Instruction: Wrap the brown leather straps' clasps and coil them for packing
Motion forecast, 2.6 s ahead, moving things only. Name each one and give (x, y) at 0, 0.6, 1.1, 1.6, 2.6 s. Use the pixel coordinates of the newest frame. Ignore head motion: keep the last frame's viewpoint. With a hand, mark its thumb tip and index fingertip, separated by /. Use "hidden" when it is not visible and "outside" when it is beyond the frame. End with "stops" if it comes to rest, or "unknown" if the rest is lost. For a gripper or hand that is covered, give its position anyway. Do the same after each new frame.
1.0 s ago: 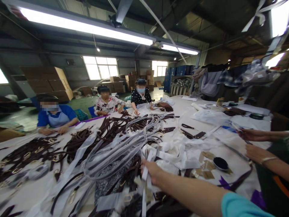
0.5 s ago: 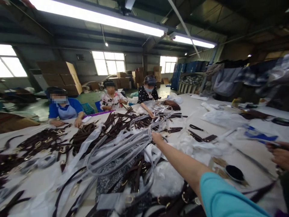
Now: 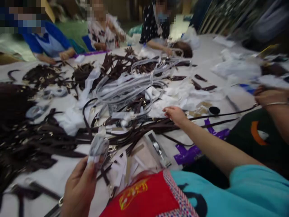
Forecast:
coiled strap in white wrapping: (98, 149) (89, 182) (107, 194) (114, 205) outside
left hand: (97, 163)/(98, 158) (86, 200)/(89, 191) (103, 211)/(104, 197) unknown
right hand: (165, 112)/(164, 112) (149, 182)/(148, 176) (155, 169)/(155, 164) (170, 173)/(170, 175) outside

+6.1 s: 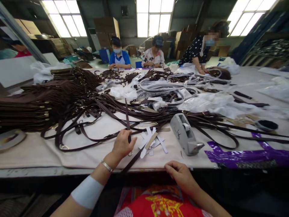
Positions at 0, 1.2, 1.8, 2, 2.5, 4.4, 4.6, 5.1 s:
long white-sleeved strap with gold clasp: hidden hidden hidden (162, 84) (149, 63) (154, 211) (156, 191) (158, 184)
short brown strap with tan underside: (138, 156) (130, 94) (151, 100) stops
left hand: (137, 140)/(135, 135) (116, 84)/(120, 84) (139, 89)/(140, 88) (152, 91)/(154, 86) (136, 59)/(132, 63) (130, 201)/(130, 205) (154, 196)/(152, 194) (144, 177)/(143, 184)
right hand: (166, 166)/(167, 174) (164, 138)/(159, 134) (164, 139)/(159, 132) (161, 137)/(158, 133) (158, 137)/(156, 131) (203, 205)/(200, 195) (160, 198)/(153, 187) (174, 191)/(173, 193)

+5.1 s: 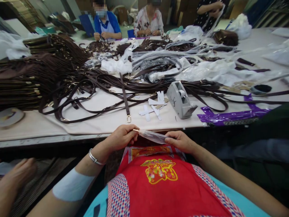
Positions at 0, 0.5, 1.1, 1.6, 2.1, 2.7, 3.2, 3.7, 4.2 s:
long white-sleeved strap with gold clasp: (152, 136) (160, 131) (163, 127) (162, 128) (159, 128) (158, 117) (160, 121) (161, 133) (168, 140)
left hand: (139, 131)/(139, 137) (146, 124)/(145, 131) (151, 125)/(148, 119) (152, 122)/(149, 124) (144, 119)/(146, 122) (134, 102)/(135, 104) (148, 103)/(139, 105) (145, 128)/(143, 128) (164, 149)/(157, 156)
right hand: (165, 140)/(165, 143) (163, 129)/(165, 138) (166, 123)/(171, 133) (167, 124)/(170, 133) (165, 138)/(162, 126) (173, 140)/(167, 131) (172, 145)/(164, 139) (170, 138)/(169, 143) (176, 143)/(167, 137)

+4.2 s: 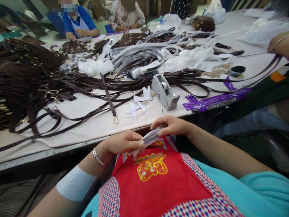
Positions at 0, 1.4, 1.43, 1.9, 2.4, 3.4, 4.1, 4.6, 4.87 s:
long white-sleeved strap with gold clasp: (151, 136) (134, 113) (135, 112) (107, 119) (146, 136) (145, 133) (87, 114) (85, 109) (88, 110)
left hand: (147, 146)/(142, 154) (127, 113)/(129, 119) (127, 111)/(128, 117) (73, 95)/(83, 100) (140, 151)/(137, 159) (139, 140)/(137, 142) (59, 111)/(66, 111) (55, 101)/(61, 102) (67, 102)/(82, 102)
right hand: (159, 138)/(152, 132) (149, 132)/(145, 123) (146, 132)/(145, 122) (140, 149)/(142, 154) (155, 110)/(153, 108) (162, 111)/(161, 118) (138, 129)/(136, 129) (137, 133)/(136, 124) (135, 150)/(133, 155)

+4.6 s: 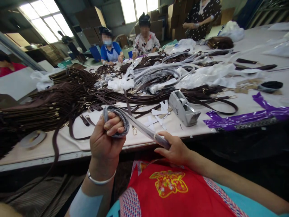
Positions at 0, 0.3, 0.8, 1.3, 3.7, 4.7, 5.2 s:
long white-sleeved strap with gold clasp: (120, 121) (123, 122) (158, 137) (160, 153) (144, 143) (150, 146) (151, 145)
left hand: (106, 115)/(109, 116) (113, 116)/(121, 116) (154, 143)/(149, 144) (151, 168)/(147, 175) (142, 151)/(147, 162) (150, 155)/(149, 166) unknown
right hand: (158, 146)/(156, 137) (157, 163)/(155, 168) (175, 125)/(168, 138) (174, 129)/(169, 129) (145, 145)/(149, 150) (155, 140)/(160, 144) (156, 133)/(158, 140)

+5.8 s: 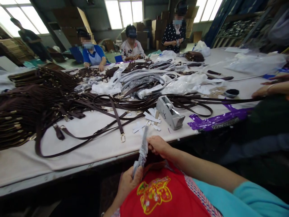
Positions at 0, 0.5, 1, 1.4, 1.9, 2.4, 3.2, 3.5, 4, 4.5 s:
long white-sleeved strap with gold clasp: (142, 155) (140, 157) (114, 158) (115, 151) (125, 155) (131, 163) (140, 175) (142, 178) (141, 178) (140, 182)
left hand: (141, 167)/(140, 178) (137, 167)/(138, 179) (98, 150)/(108, 156) (100, 151)/(114, 148) (131, 163)/(131, 161) (137, 180)/(136, 172) (144, 185)/(144, 181) (143, 185)/(149, 188) (142, 181)/(145, 188) (139, 186)/(145, 187)
right hand: (147, 139)/(148, 145) (151, 140)/(146, 134) (135, 156)/(134, 159) (129, 157)/(129, 165) (132, 153)/(130, 160) (134, 157)/(132, 156) (149, 174)/(142, 167) (149, 176)/(141, 171) (143, 187)/(139, 175) (142, 186)/(143, 179)

